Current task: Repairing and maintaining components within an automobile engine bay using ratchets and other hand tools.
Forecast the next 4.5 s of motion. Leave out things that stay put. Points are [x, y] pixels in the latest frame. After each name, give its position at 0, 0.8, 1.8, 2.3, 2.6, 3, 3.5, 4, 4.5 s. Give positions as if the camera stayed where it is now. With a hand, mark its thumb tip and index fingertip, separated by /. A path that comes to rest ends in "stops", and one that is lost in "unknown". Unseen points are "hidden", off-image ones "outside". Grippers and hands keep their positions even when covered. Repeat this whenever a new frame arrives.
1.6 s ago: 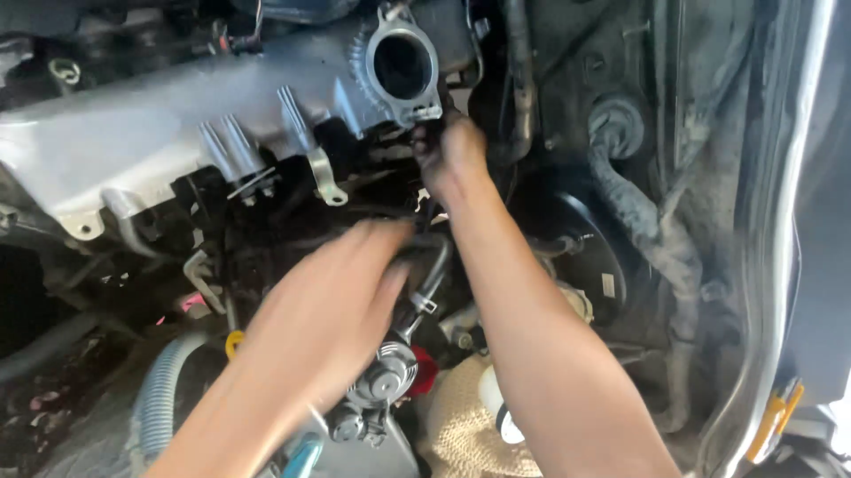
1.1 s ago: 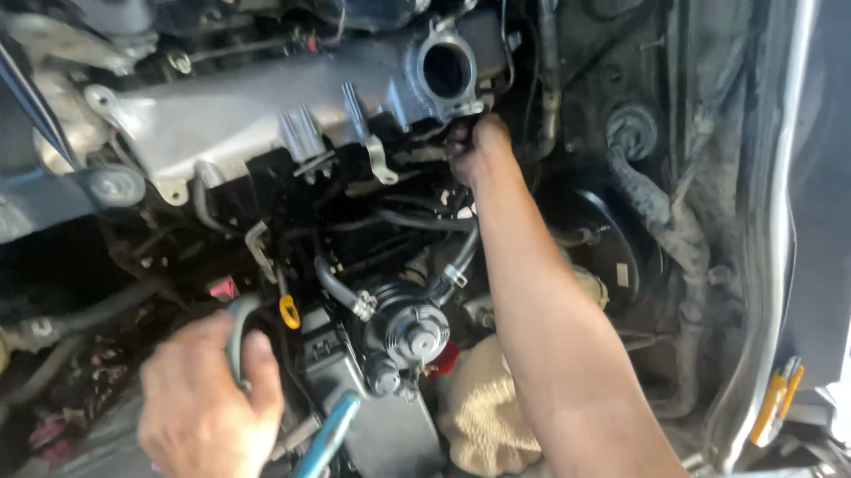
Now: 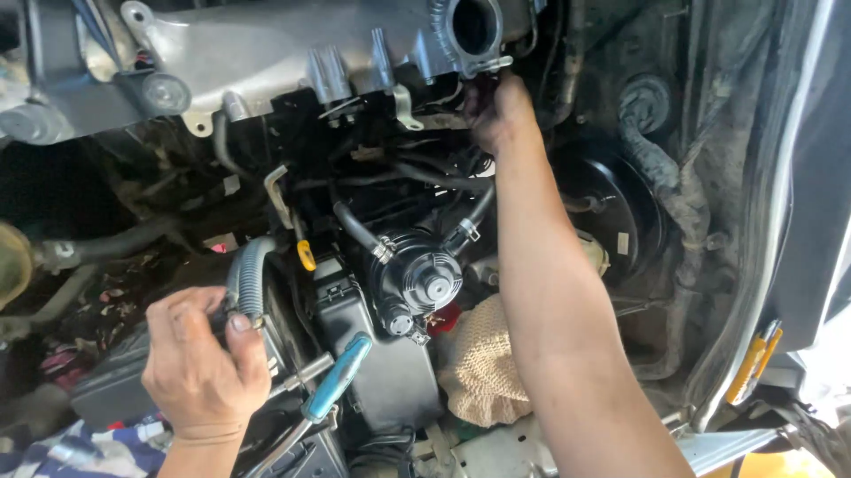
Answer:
left hand: [235, 313]/[215, 299] [306, 48]/[280, 10] [333, 25]/outside unknown
right hand: [491, 64]/[481, 67] [482, 48]/[468, 46] [488, 63]/[478, 60] [488, 48]/[477, 57] [488, 37]/[469, 50] [483, 70]/[474, 67] [486, 66]/[478, 66] [490, 68]/[483, 69] [479, 61]/[471, 56]

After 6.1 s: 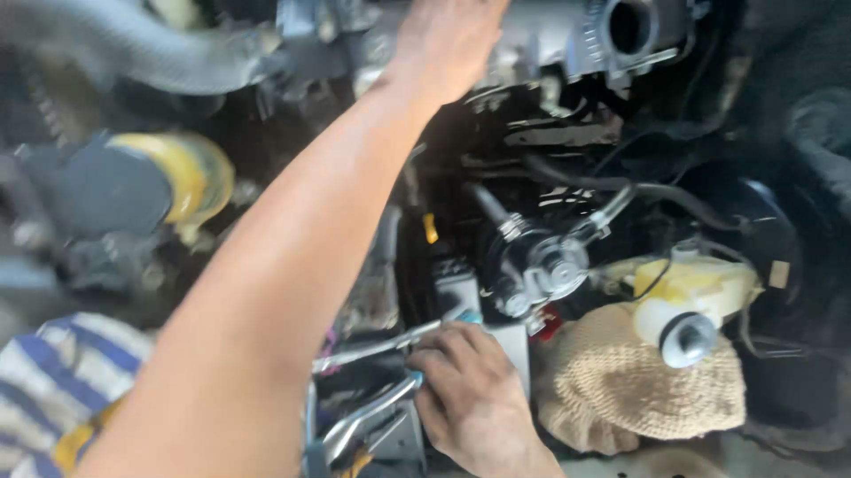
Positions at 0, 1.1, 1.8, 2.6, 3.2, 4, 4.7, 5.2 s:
large ratchet with teal handle and extension bar: [432, 332] [432, 332] [409, 375] [395, 377] [362, 375] [93, 447] outside hidden
small ratchet with dark handle: hidden hidden hidden outside outside outside [436, 474] [465, 414]
deep chrome socket: hidden outside outside outside outside [137, 387] [413, 424] [529, 348]
left hand: [496, 30]/[501, 1] outside outside [271, 469]/[279, 446] outside outside [393, 476]/[401, 402] [471, 355]/[485, 356]
right hand: [436, 367]/[426, 345] outside outside outside outside outside outside/[429, 470] [552, 383]/[550, 351]

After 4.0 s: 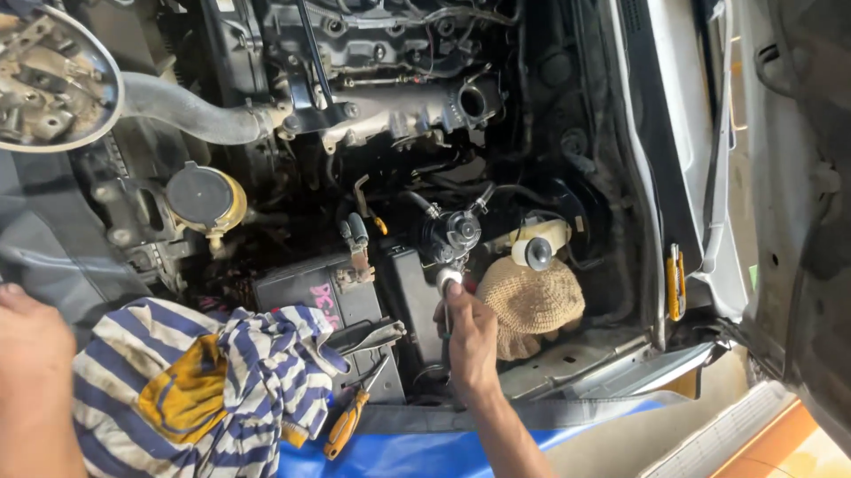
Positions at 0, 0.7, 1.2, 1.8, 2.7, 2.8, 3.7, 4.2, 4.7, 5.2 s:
large ratchet with teal handle and extension bar: [260, 271] [65, 290] hidden hidden hidden hidden hidden hidden hidden hidden
small ratchet with dark handle: [448, 303] [436, 282] [443, 240] [475, 217] [520, 150] [519, 150] [533, 140] [532, 142] [518, 143] [510, 145]
deep chrome socket: [254, 271] [419, 252] [465, 208] [493, 185] [499, 144] [505, 142] [506, 148] hidden hidden hidden
left hand: [15, 288]/[20, 303] [416, 266]/[410, 249] [440, 207]/[446, 211] [463, 191]/[470, 193] [500, 151]/[502, 153] [501, 153]/[503, 155] [506, 139]/[504, 143] [498, 145]/[501, 147] [505, 150]/[503, 153] [490, 157]/[491, 164]
right hand: [460, 287]/[442, 324] [442, 281]/[431, 290] [478, 212]/[474, 205] [517, 185]/[511, 166] [523, 140]/[532, 145] [522, 145]/[531, 149] [534, 136]/[539, 134] [535, 140]/[535, 139] [526, 143]/[527, 136] [524, 141]/[527, 130]

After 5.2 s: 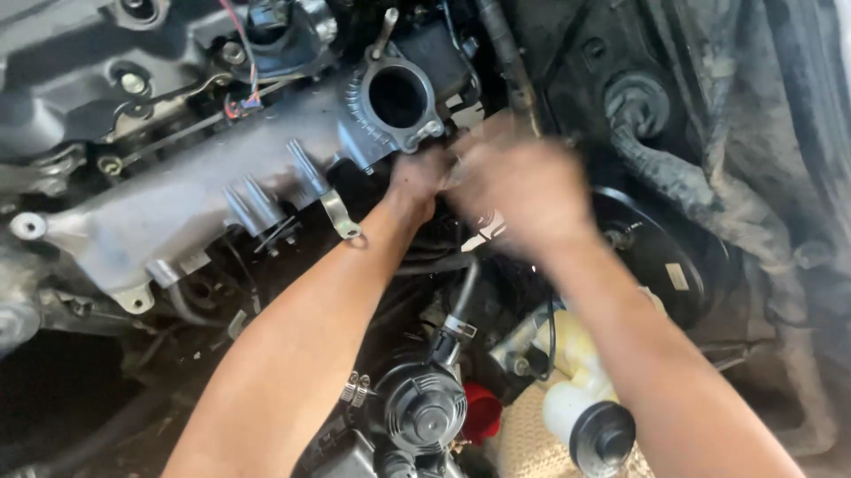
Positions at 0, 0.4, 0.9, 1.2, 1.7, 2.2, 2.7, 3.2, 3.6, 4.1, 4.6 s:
small ratchet with dark handle: [459, 175] [491, 141] [472, 146] [501, 139] [472, 151] [428, 182] [497, 144] [466, 140] [456, 148] [468, 143] [480, 138]
left hand: [446, 149]/[453, 155] [461, 154]/[468, 158] [470, 131]/[469, 130] [456, 128]/[456, 125] [466, 122]/[472, 132] [455, 141]/[452, 129] [459, 129]/[464, 140] [441, 130]/[454, 125] [449, 179]/[454, 173] [460, 171]/[474, 164] [454, 156]/[461, 138]
right hand: [486, 160]/[489, 126] [474, 145]/[484, 127] [489, 155]/[488, 146] [496, 141]/[498, 130] [490, 150]/[497, 136] [451, 169]/[428, 156] [500, 136]/[509, 122] [486, 149]/[477, 133] [470, 168]/[460, 150] [455, 181]/[440, 161] [492, 144]/[494, 124]

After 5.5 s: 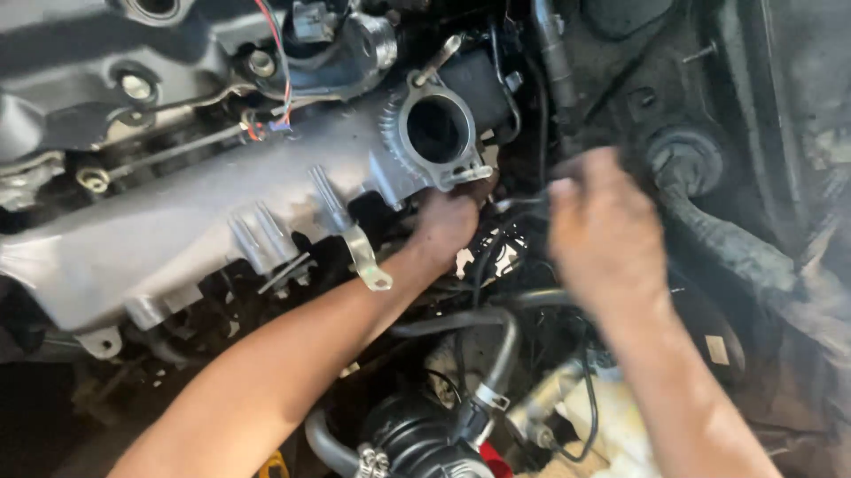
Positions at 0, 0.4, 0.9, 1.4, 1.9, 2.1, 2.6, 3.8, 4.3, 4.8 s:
small ratchet with dark handle: [535, 202] [501, 198] [530, 209] [463, 222] [473, 210] [472, 211] [473, 214] [484, 197] [489, 197] [490, 193]
left hand: [464, 201]/[492, 175] [454, 207]/[455, 214] [477, 166]/[472, 153] [467, 196]/[467, 199] [456, 209]/[477, 189] [459, 205]/[466, 202] [467, 207]/[471, 203] [480, 182]/[491, 169] [476, 201]/[484, 189] [479, 192]/[483, 183]
right hand: [562, 183]/[573, 175] [521, 203]/[529, 194] [554, 191]/[547, 187] [489, 263]/[493, 268] [509, 238]/[520, 246] [511, 232]/[522, 238] [509, 229]/[521, 231] [501, 223]/[516, 222] [504, 226]/[522, 227] [510, 215]/[523, 216]

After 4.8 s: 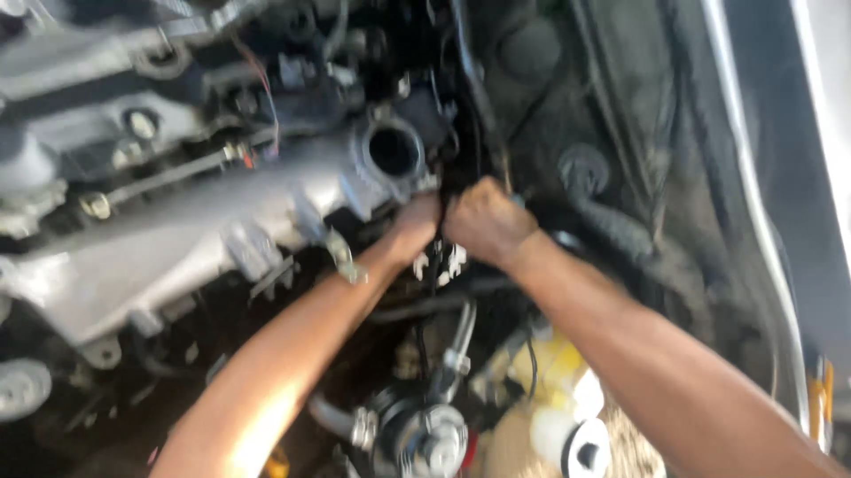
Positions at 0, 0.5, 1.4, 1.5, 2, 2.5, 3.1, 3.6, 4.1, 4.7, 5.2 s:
small ratchet with dark handle: [449, 204] [450, 214] [461, 280] [435, 281] [361, 282] [358, 279] outside outside outside outside outside
deep chrome socket: hidden hidden [416, 272] [382, 279] hidden hidden outside outside hidden hidden hidden
left hand: [437, 208]/[439, 202] [437, 218]/[445, 215] [345, 384]/[333, 369] [357, 351]/[343, 342] [312, 278]/[326, 289] [334, 290]/[342, 288] outside outside outside/[298, 471] outside outside
right hand: [468, 221]/[478, 221] [468, 225]/[478, 237] [485, 281]/[474, 266] [455, 288]/[442, 264] [380, 290]/[369, 268] [393, 282]/[362, 251] outside outside outside outside outside

